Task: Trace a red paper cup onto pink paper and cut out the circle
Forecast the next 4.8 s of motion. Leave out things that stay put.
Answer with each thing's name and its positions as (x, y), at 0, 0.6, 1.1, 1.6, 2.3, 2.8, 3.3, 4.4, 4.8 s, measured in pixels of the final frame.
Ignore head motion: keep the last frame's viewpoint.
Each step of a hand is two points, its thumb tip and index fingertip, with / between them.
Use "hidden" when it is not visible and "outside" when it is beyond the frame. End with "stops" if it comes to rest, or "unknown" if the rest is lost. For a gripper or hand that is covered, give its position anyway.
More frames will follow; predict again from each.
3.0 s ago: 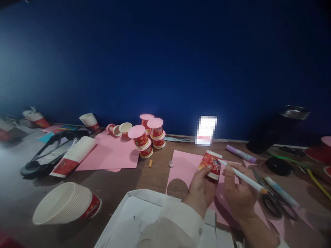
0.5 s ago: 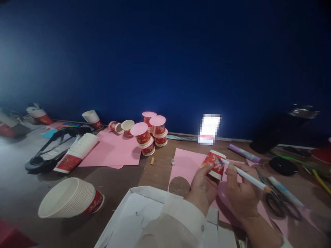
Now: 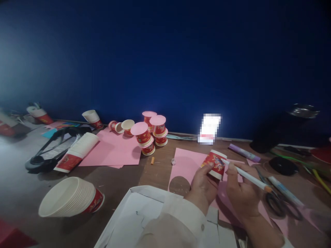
white marker with orange end: (247, 175) (246, 175) (246, 176) (246, 176) (247, 178) (245, 177) (244, 176) (241, 177) (236, 176)
left hand: (214, 162)/(215, 159) (214, 162)/(215, 159) (214, 162)/(215, 159) (215, 161)/(213, 160) (216, 161)/(212, 158) (220, 164)/(215, 159) (221, 164)/(216, 159) (220, 163)/(216, 161) (217, 162)/(214, 162)
right hand: (231, 165)/(228, 164) (231, 165)/(229, 167) (230, 165)/(229, 169) (230, 166)/(228, 170) (230, 167)/(229, 169) (229, 165)/(226, 166) (228, 165)/(225, 165) (225, 166)/(223, 168) (222, 166)/(220, 166)

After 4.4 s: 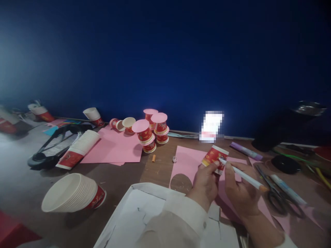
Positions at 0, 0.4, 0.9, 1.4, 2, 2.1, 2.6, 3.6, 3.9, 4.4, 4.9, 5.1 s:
left hand: (223, 161)/(218, 159) (219, 160)/(216, 160) (219, 159)/(217, 159) (218, 158)/(217, 159) (217, 159)/(217, 158) (217, 159)/(216, 158) (215, 159)/(216, 158) (215, 159)/(213, 156) (217, 159)/(215, 156) stops

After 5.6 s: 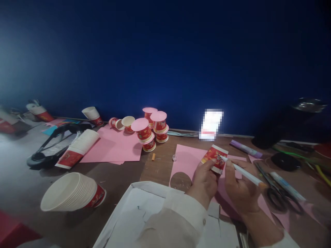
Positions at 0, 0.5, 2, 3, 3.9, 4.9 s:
white marker with orange end: (244, 172) (244, 172) (237, 172) (238, 171) (239, 172) (241, 173)

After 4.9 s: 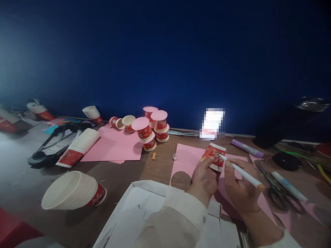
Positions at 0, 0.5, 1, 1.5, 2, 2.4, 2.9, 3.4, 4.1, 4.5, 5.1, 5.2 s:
red paper cup: (215, 157) (220, 158) (229, 164) (235, 162) (237, 160) (213, 151) (214, 150) (216, 151) stops
white marker with orange end: (243, 172) (251, 164) (251, 166) (258, 167) (260, 166) (245, 166) (240, 171) (240, 168) (238, 168) (239, 167) stops
left hand: (215, 156)/(214, 153) (217, 157)/(217, 152) (220, 158)/(224, 155) (240, 170)/(237, 162) (242, 167)/(237, 168) (220, 155)/(217, 159) (220, 155)/(218, 160) (224, 156)/(221, 161) stops
right hand: (227, 161)/(225, 162) (243, 151)/(238, 149) (246, 151)/(225, 151) (253, 149)/(229, 151) (255, 150)/(237, 151) (238, 158)/(233, 150) (228, 161)/(225, 160) (229, 161)/(225, 162) (227, 160)/(223, 160) (227, 161)/(223, 161) (230, 160)/(226, 161) (229, 160)/(226, 161)

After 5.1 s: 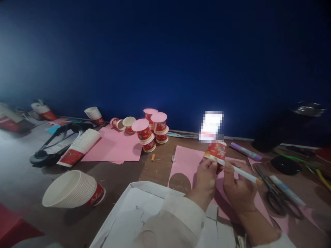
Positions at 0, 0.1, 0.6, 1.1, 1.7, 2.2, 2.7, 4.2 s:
left hand: (222, 158)/(221, 163) (222, 159)/(221, 163) (222, 159)/(220, 163) (220, 158)/(218, 161) (220, 158)/(219, 161) (220, 158)/(219, 160) (220, 158)/(219, 159) (217, 157)/(216, 158)

